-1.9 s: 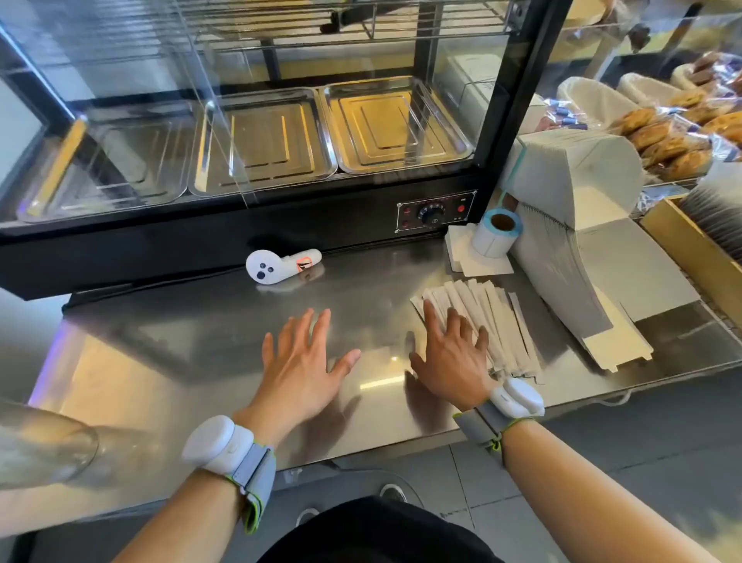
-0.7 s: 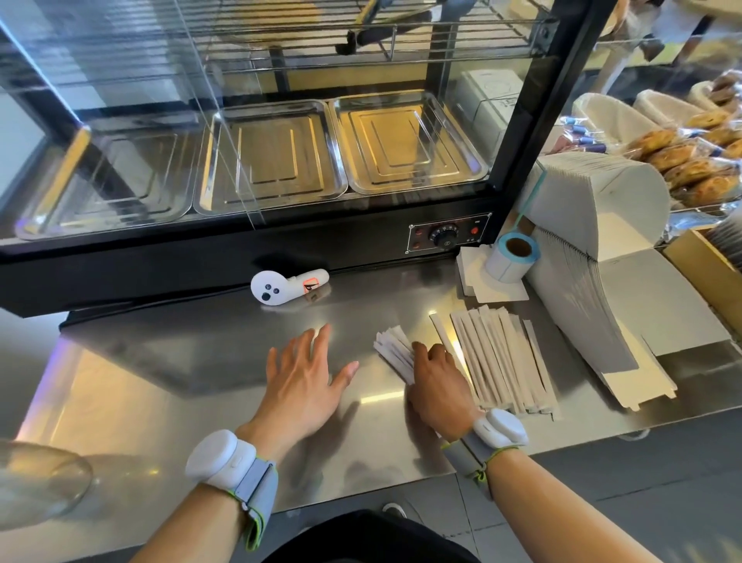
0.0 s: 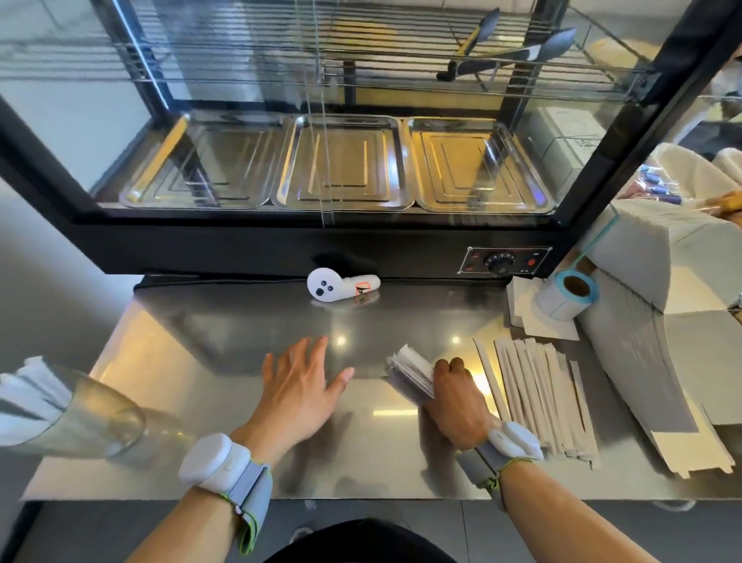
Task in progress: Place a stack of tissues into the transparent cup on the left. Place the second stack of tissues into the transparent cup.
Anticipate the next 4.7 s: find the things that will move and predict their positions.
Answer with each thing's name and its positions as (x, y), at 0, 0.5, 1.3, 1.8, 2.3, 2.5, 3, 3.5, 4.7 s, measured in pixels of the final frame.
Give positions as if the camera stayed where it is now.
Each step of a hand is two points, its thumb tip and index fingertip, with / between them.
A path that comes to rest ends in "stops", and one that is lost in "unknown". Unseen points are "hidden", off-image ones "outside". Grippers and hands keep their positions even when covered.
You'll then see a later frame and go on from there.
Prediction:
stack of white paper-wrapped strips: (427, 381) (379, 355) (253, 344) (165, 332) (66, 315) (41, 333) (50, 397) (59, 394) hidden
left hand: (348, 365)/(322, 330) (302, 374)/(273, 342) (195, 418)/(162, 399) (137, 445)/(109, 442) (64, 455)/(3, 432) (60, 457)/(9, 431) (72, 455)/(34, 443) (99, 446)/(112, 449) (294, 377)/(287, 361)
right hand: (436, 392)/(437, 370) (378, 365)/(384, 350) (219, 342)/(256, 359) (110, 344)/(133, 356) (5, 334)/(13, 349) outside/(14, 372) (39, 391)/(44, 371) (112, 369)/(130, 346) (421, 389)/(421, 381)

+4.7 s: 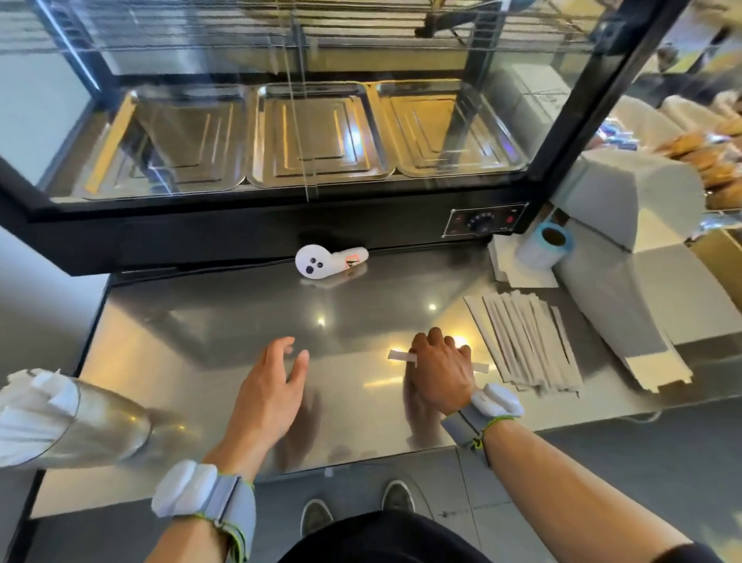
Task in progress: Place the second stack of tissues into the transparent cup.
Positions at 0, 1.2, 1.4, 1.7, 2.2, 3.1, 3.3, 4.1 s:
stack of white paper-wrapped strips: (503, 339) (486, 330) (478, 329) (460, 332) (451, 324) (363, 317) (332, 317) (206, 340)
left hand: (301, 354)/(291, 340) (316, 352)/(298, 335) (313, 352)/(296, 334) (306, 350)/(290, 332) (292, 358)/(277, 338) (241, 385)/(221, 367) (222, 390)/(200, 372) (123, 454)/(107, 439)
right hand: (424, 350)/(421, 343) (472, 338)/(493, 305) (471, 344)/(493, 316) (462, 341)/(469, 324) (444, 331)/(453, 320) (345, 303)/(348, 325) (315, 312)/(324, 325) (194, 340)/(197, 351)

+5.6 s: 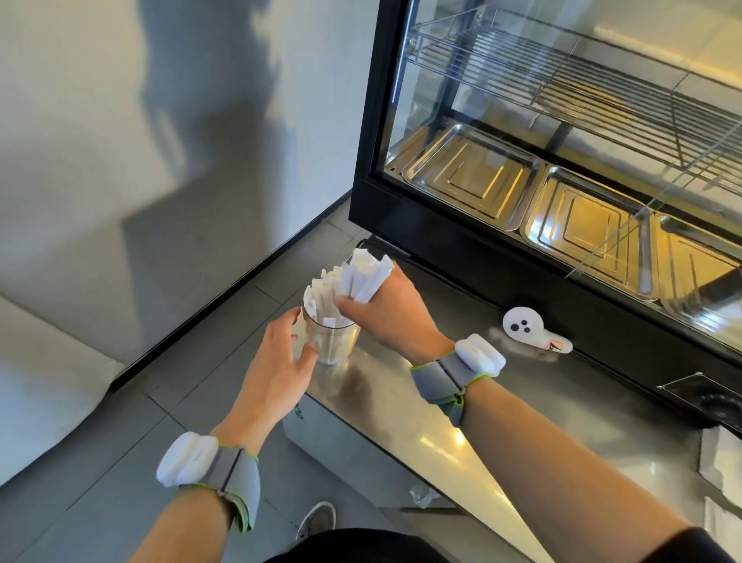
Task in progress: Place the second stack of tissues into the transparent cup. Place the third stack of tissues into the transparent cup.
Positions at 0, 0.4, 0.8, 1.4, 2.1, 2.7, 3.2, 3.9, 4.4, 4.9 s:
stack of white paper-wrapped strips: (726, 528) (726, 528) (726, 528) (726, 528) (726, 528) (726, 528) (726, 528) outside (734, 562) (685, 540)
left hand: (311, 339)/(303, 305) (314, 340)/(306, 305) (312, 344)/(307, 307) (312, 358)/(311, 344) (419, 379)/(409, 352) (519, 407)/(507, 372) (608, 455)/(595, 412) (689, 511)/(669, 465) (681, 508)/(660, 462) (639, 488)/(623, 443)
right hand: (338, 297)/(360, 298) (331, 284)/(341, 236) (312, 296)/(305, 247) (327, 314)/(329, 267) (484, 375)/(508, 339) (578, 434)/(611, 407) (648, 487)/(696, 467) (712, 550)/outside outside outside/(701, 554)

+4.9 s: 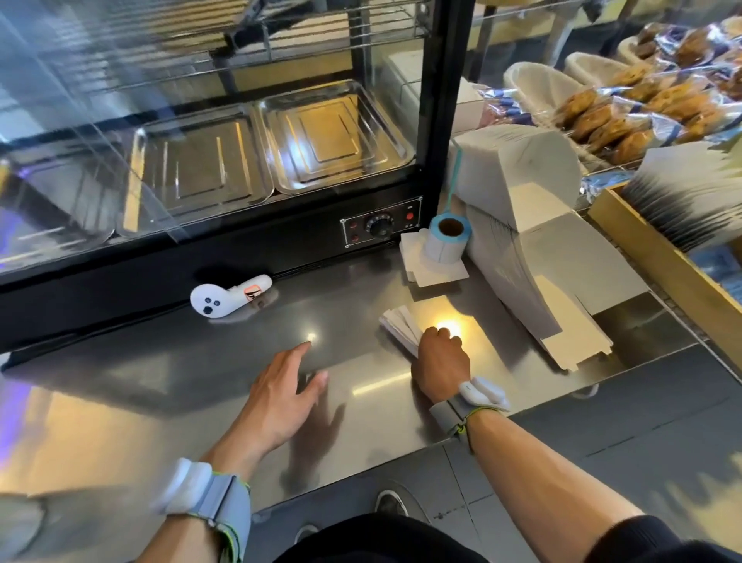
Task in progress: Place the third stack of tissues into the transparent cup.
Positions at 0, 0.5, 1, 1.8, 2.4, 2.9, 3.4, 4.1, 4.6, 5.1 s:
stack of white paper-wrapped strips: (417, 342) (326, 354) (201, 388) (51, 450) outside outside outside outside outside outside
transparent cup: (17, 526) (17, 526) (17, 526) (17, 526) (17, 526) outside (18, 506) (25, 506) outside outside
left hand: (323, 370)/(309, 339) (249, 403)/(231, 375) (148, 462)/(124, 437) outside outside outside outside outside outside outside
right hand: (432, 352)/(432, 340) (313, 362)/(327, 359) (182, 396)/(217, 399) (10, 475)/(47, 481) outside outside outside outside outside outside

